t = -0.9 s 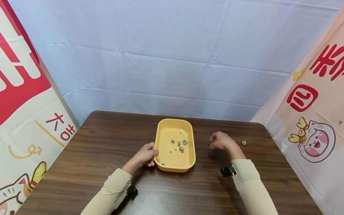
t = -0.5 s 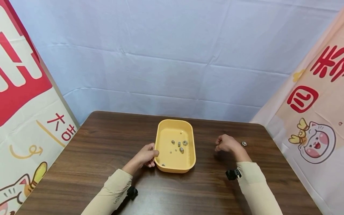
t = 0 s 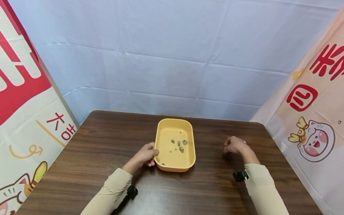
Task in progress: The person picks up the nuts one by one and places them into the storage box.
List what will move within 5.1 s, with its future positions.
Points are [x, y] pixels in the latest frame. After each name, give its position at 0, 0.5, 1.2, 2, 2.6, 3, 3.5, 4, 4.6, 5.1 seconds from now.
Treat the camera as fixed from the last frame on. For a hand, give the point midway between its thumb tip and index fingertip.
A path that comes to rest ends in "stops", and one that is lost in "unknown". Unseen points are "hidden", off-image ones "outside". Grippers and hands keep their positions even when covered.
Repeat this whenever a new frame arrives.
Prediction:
right hand: [229, 148] [236, 150] [241, 150] [249, 148] [251, 143] [247, 144] [247, 146] [246, 144] [245, 141] [245, 141]

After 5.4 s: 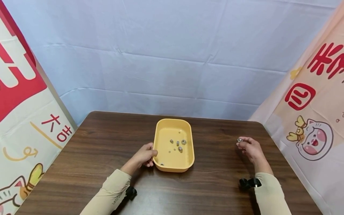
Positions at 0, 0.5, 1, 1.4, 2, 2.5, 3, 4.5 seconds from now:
large silver hex nut: [239, 140] [235, 140] [226, 139] [220, 140] [213, 139] [206, 137] [200, 136] [178, 136]
right hand: [242, 141] [238, 140] [230, 139] [223, 141] [217, 139] [210, 138] [203, 137] [182, 137]

